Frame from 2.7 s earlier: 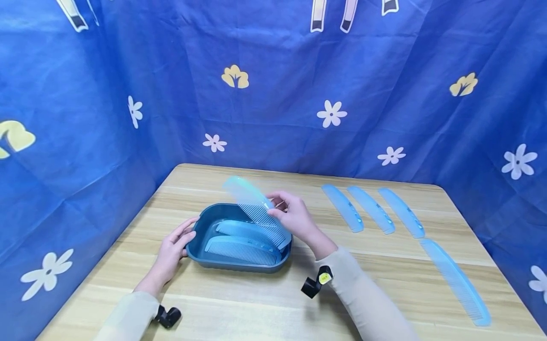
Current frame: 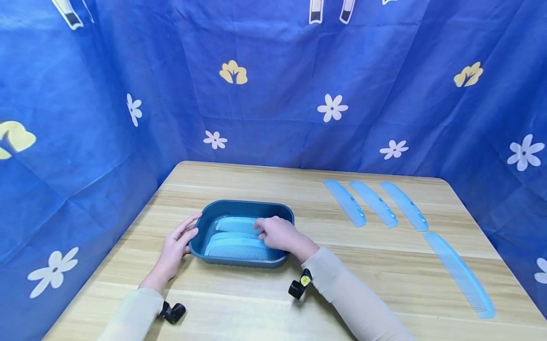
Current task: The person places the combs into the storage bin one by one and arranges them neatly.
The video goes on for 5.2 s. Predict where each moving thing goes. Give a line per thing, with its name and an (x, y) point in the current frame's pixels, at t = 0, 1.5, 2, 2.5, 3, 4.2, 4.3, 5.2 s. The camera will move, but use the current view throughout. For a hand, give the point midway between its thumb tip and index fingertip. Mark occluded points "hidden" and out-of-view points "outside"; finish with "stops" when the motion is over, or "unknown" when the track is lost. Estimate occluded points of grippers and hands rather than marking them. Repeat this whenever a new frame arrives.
right hand: (241, 232) (259, 214) (272, 210) (290, 206) (304, 201) (332, 196) stops

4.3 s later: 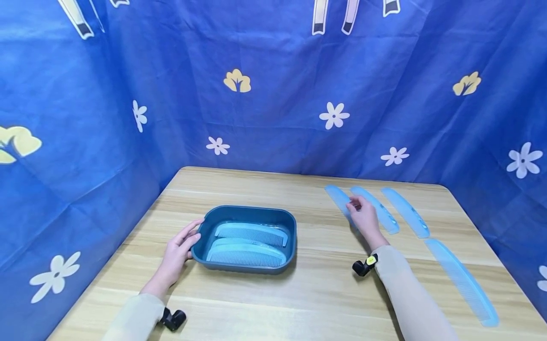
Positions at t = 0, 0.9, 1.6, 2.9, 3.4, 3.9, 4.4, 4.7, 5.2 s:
translucent blue comb: (344, 205) (346, 207) (345, 209) (330, 206) (317, 206) (305, 209) (287, 213) (276, 217) (261, 220)
right hand: (334, 201) (334, 205) (334, 205) (321, 200) (308, 200) (295, 203) (277, 207) (265, 209) (250, 214)

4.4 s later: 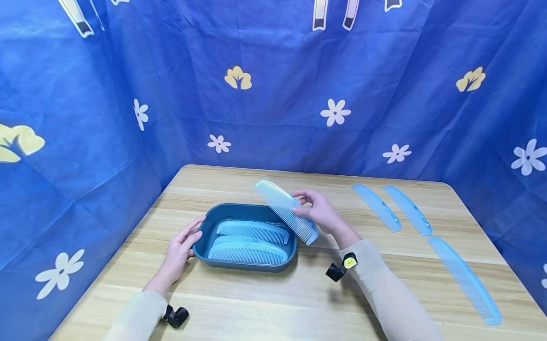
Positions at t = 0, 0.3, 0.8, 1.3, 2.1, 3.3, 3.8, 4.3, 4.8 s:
translucent blue comb: (287, 210) (276, 214) (261, 217) (253, 224) (250, 232) stops
right hand: (278, 204) (266, 207) (251, 211) (243, 217) (242, 216) (263, 208) (279, 205) (296, 212) (315, 219)

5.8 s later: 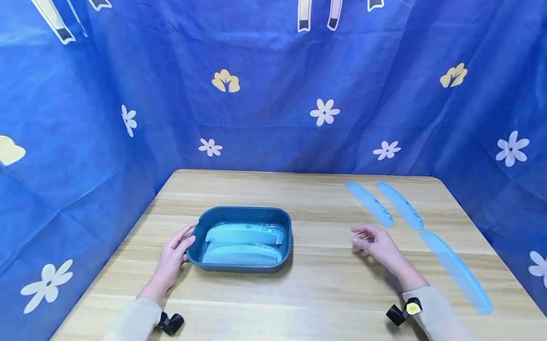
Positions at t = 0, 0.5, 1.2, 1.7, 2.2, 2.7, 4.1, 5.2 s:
translucent blue comb: (457, 271) (457, 271) (457, 271) (457, 271) (457, 271) (453, 271) (454, 274) (430, 256)
right hand: (339, 236) (363, 239) (406, 242) (441, 247) (446, 255) (442, 256) (443, 256) (419, 237)

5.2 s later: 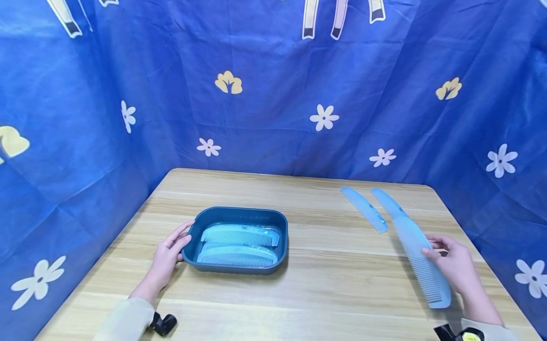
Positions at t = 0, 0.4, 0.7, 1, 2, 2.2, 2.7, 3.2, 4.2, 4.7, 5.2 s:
translucent blue comb: (424, 260) (409, 258) (399, 254) (390, 250) (352, 241) (343, 240) (322, 237) (295, 234) (257, 222) (245, 234) (237, 247)
right hand: (412, 242) (398, 239) (388, 235) (378, 231) (339, 223) (329, 222) (308, 219) (281, 214) (244, 204) (229, 220) (218, 234)

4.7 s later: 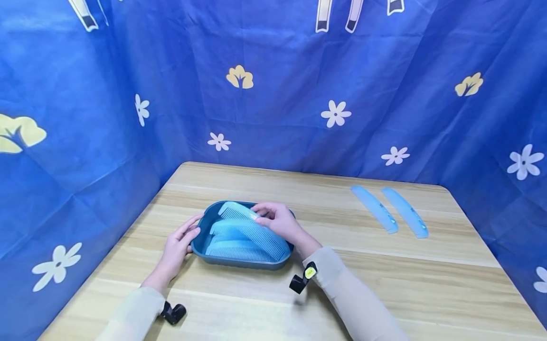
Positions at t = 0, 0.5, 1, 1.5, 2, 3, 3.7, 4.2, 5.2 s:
translucent blue comb: (254, 230) (246, 243) (243, 248) stops
right hand: (238, 216) (227, 230) (228, 236) (231, 233) (240, 224) (260, 210) (281, 205) (297, 208) (333, 214)

